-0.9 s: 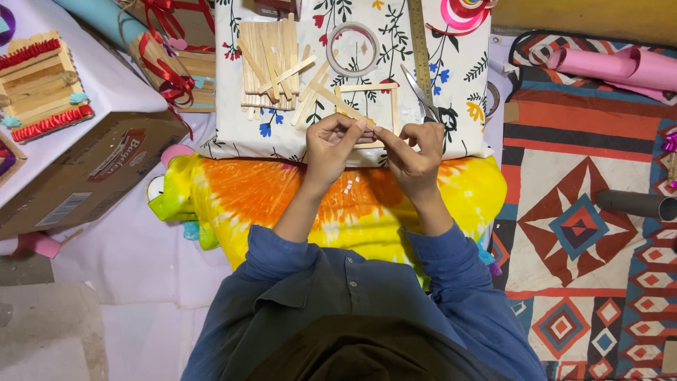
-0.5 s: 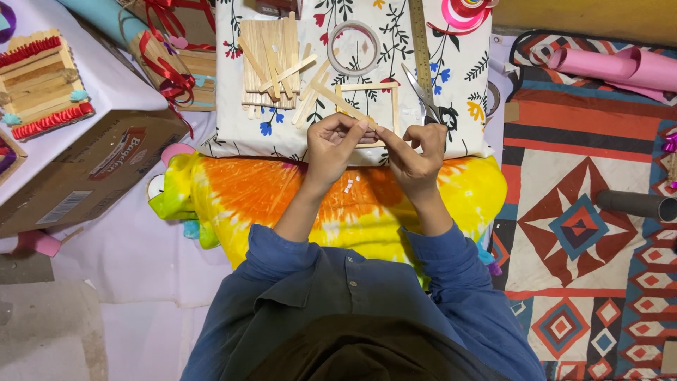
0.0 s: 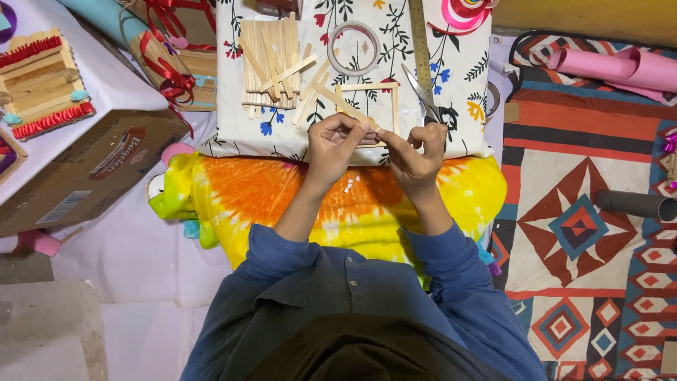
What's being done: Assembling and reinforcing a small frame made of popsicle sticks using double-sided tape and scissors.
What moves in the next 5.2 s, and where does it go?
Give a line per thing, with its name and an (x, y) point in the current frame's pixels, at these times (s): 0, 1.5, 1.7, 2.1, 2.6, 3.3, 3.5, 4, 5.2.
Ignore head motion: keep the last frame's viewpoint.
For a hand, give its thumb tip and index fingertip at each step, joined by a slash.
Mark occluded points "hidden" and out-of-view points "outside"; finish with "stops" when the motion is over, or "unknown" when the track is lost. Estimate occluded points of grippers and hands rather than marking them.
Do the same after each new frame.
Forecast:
single popsicle stick: (348, 109) (356, 110) (355, 111) (353, 103) (398, 141) (414, 116) (393, 112) stops
left hand: (365, 122)/(366, 130) (373, 128)/(375, 131) (370, 127)/(371, 133) (358, 117)/(358, 121) (390, 146)/(396, 145) (337, 96)/(348, 88) (367, 113)/(363, 87) (385, 140)/(371, 91) (377, 137)/(348, 85)
right hand: (388, 131)/(379, 131) (386, 126)/(391, 135) (390, 130)/(394, 141) (420, 115)/(419, 116) (406, 131)/(407, 131) (414, 117)/(418, 113) (396, 112)/(398, 108) (394, 108)/(396, 106) (392, 109)/(393, 104)

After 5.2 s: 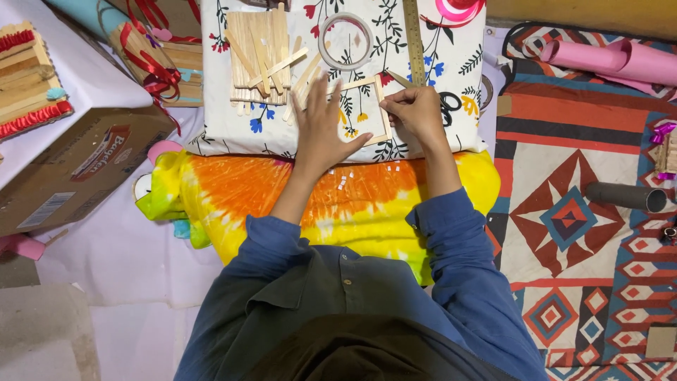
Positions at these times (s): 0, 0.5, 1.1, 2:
left hand: (371, 133)/(341, 80) (359, 150)/(320, 100) stops
right hand: (386, 104)/(387, 99) (381, 97)/(385, 84) (381, 96)/(385, 87) (390, 123)/(391, 107)

